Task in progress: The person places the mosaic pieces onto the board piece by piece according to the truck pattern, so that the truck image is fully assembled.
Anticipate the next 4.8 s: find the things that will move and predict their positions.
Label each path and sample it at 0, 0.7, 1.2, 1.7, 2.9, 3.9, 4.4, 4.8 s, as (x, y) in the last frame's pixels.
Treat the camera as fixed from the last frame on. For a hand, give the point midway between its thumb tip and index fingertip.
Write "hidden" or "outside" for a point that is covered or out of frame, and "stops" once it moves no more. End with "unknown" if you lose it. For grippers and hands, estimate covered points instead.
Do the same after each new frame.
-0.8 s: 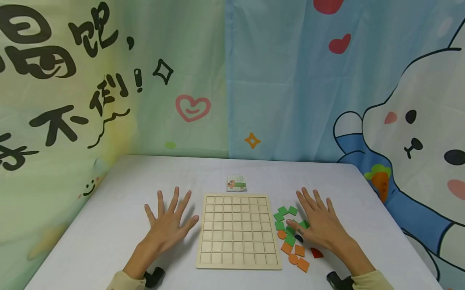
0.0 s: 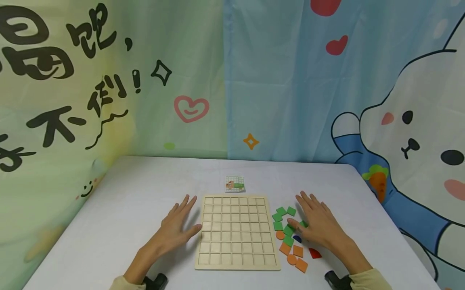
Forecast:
green square tile: (291, 211) (291, 211) (291, 211) (291, 211) (292, 210) (281, 216) (271, 224) (268, 225)
left hand: (205, 207) (210, 220) (210, 224) (209, 229) stops
right hand: (296, 206) (297, 211) (297, 211) (296, 212) (298, 211) (287, 215) (277, 221) (274, 223)

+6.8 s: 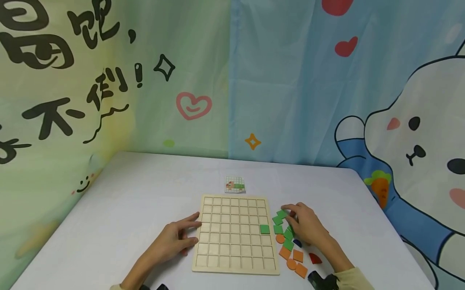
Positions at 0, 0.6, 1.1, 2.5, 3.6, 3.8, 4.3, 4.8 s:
green square tile: (282, 213) (282, 213) (278, 224) (266, 239) stops
right hand: (287, 212) (288, 213) (283, 223) (273, 237) (273, 235) (277, 231) (285, 221) (284, 217)

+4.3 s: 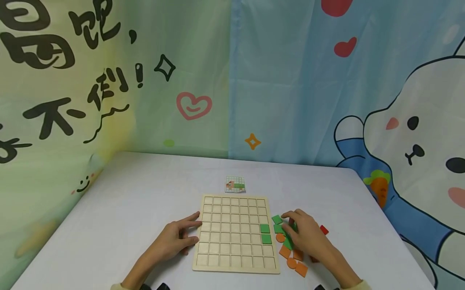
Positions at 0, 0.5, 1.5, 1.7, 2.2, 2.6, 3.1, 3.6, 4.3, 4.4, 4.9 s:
green square tile: (277, 219) (277, 219) (278, 219) (279, 218) (270, 222) (264, 225) (259, 227) (256, 228) stops
right hand: (285, 220) (284, 217) (284, 218) (284, 218) (277, 221) (270, 223) (265, 225) (262, 226) (262, 226) (261, 227) (267, 224)

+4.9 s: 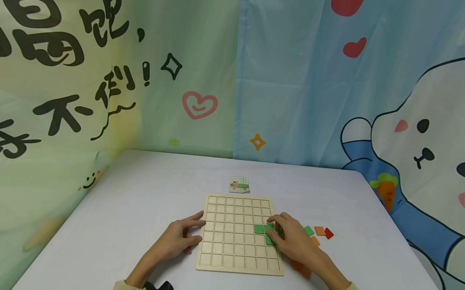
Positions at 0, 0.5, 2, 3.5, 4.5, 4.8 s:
green square tile: (309, 230) hidden (309, 231) (261, 238) stops
right hand: (271, 225) (288, 224) (312, 232) (265, 237) (270, 233) (285, 227)

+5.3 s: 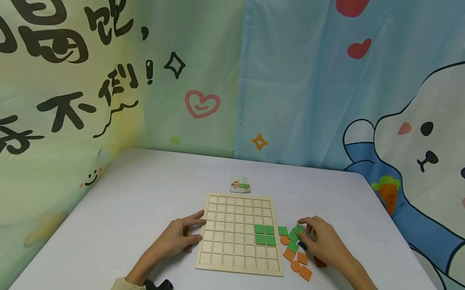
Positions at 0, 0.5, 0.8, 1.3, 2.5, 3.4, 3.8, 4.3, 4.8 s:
green square tile: (298, 230) (298, 230) (297, 231) (299, 230) (285, 227) (260, 228) (253, 228) stops
right hand: (301, 227) (301, 228) (301, 229) (302, 229) (289, 228) (265, 227) (258, 227) stops

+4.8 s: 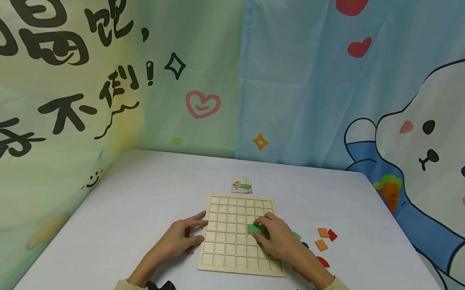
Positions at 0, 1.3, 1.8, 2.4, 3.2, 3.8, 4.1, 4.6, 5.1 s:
right hand: (257, 227) (272, 224) (289, 228) (298, 233) (301, 232) (301, 234) (302, 233) (301, 230) (293, 229)

